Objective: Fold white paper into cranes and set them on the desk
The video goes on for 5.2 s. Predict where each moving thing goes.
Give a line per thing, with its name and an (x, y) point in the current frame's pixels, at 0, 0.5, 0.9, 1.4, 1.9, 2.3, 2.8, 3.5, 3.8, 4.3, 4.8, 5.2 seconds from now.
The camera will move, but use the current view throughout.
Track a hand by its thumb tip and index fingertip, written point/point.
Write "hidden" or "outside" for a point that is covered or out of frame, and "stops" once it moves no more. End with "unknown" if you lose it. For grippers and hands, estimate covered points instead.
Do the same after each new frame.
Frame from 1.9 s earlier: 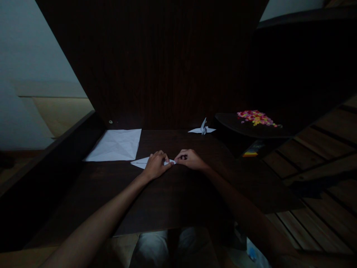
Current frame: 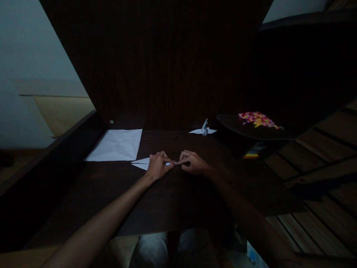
partly folded white paper diamond: (153, 163) (154, 163) (154, 163) (154, 163) (154, 162) (153, 163) (156, 163) (169, 172) (172, 173) (170, 172) (172, 173) (173, 174)
left hand: (173, 164)/(175, 164) (174, 163)/(176, 163) (175, 164)/(176, 164) (175, 165)/(178, 163) (175, 166)/(179, 163) (172, 166)/(175, 152) (174, 160)/(173, 148) (175, 159)/(174, 161) (175, 158)/(174, 158) stops
right hand: (182, 165)/(175, 165) (184, 163)/(176, 164) (183, 163)/(177, 165) (184, 162)/(178, 162) (183, 163)/(177, 163) (177, 164)/(176, 162) (177, 156)/(177, 156) (178, 153)/(178, 152) (175, 157)/(177, 158) (174, 158)/(175, 161) stops

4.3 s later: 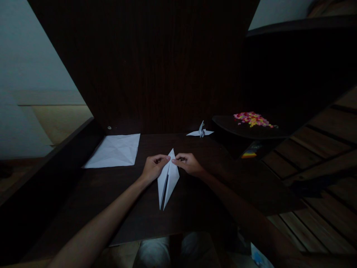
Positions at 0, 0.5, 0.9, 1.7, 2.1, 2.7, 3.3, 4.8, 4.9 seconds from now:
left hand: (171, 158)/(171, 160) (171, 160)/(171, 160) (173, 160)/(172, 161) (170, 158)/(170, 160) (171, 159)/(170, 161) (170, 158)/(170, 162) (168, 156)/(168, 160) (168, 167)/(164, 170) (168, 167)/(164, 170)

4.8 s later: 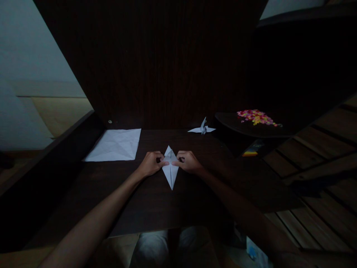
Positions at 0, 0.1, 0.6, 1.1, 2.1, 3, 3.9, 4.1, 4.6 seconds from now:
partly folded white paper diamond: (171, 165) (171, 165) (171, 165) (171, 165) (171, 164) (170, 165) (173, 175) stops
left hand: (168, 163)/(164, 165) (168, 162)/(164, 165) (166, 163)/(162, 165) (166, 162)/(161, 165) (166, 161)/(166, 159) (167, 157)/(166, 158) (173, 163)/(173, 165) stops
right hand: (173, 164)/(179, 165) (173, 164)/(179, 165) (175, 164)/(179, 164) (175, 164)/(179, 164) (175, 159)/(176, 161) (174, 159)/(175, 162) (173, 159)/(174, 162) (173, 159)/(174, 161) (174, 157)/(173, 158)

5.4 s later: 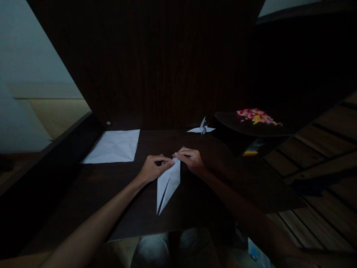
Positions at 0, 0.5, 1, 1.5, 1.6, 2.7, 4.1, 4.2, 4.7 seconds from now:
partly folded white paper diamond: (168, 181) (167, 179) (168, 181) (166, 184) (166, 183) (165, 184) (165, 182) (164, 181) (168, 167)
left hand: (174, 163)/(174, 163) (171, 160)/(171, 160) (174, 163)/(173, 163) (175, 168)/(174, 169) (175, 167)/(173, 168) (174, 167)/(174, 169) (172, 161)/(173, 162) (171, 160)/(172, 161) (166, 158)/(167, 156)

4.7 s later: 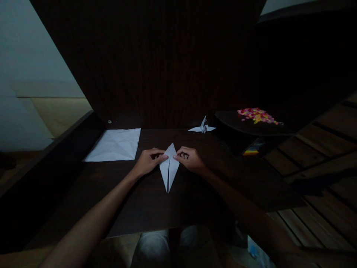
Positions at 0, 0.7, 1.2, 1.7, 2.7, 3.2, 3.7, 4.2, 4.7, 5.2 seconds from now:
left hand: (167, 157)/(168, 154) (166, 164)/(161, 166) (168, 165)/(162, 164) (167, 163)/(163, 163) (167, 164)/(167, 163) (168, 166)/(166, 164) (169, 171)/(166, 164) (172, 177)/(167, 166) (174, 189)/(171, 164) (167, 159)/(163, 154)
right hand: (174, 158)/(176, 158) (174, 166)/(178, 166) (174, 165)/(178, 165) (169, 171)/(178, 163) (171, 169)/(178, 160) (172, 170)/(178, 161) unknown

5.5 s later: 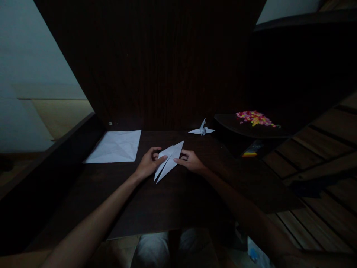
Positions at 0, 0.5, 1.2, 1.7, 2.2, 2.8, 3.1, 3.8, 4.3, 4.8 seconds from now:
partly folded white paper diamond: (169, 159) (169, 159) (166, 156) (169, 151) (172, 156) (171, 160) (173, 164) (171, 182) (169, 167) (169, 156)
left hand: (166, 157)/(162, 150) (169, 157)/(168, 158) (165, 155)/(164, 159) (172, 163)/(173, 155) (158, 153)/(158, 152) (169, 159)/(167, 162) (172, 163)/(171, 164) (175, 179)/(173, 181) (173, 165)/(173, 165) (167, 156)/(159, 144)
right hand: (174, 160)/(172, 156) (173, 159)/(175, 156) (174, 158)/(177, 151) (174, 155)/(172, 153) (177, 153)/(175, 152) (174, 156)/(172, 156) (174, 156)/(175, 159) (176, 154)/(175, 159) (176, 154)/(173, 151) (175, 156)/(176, 148)

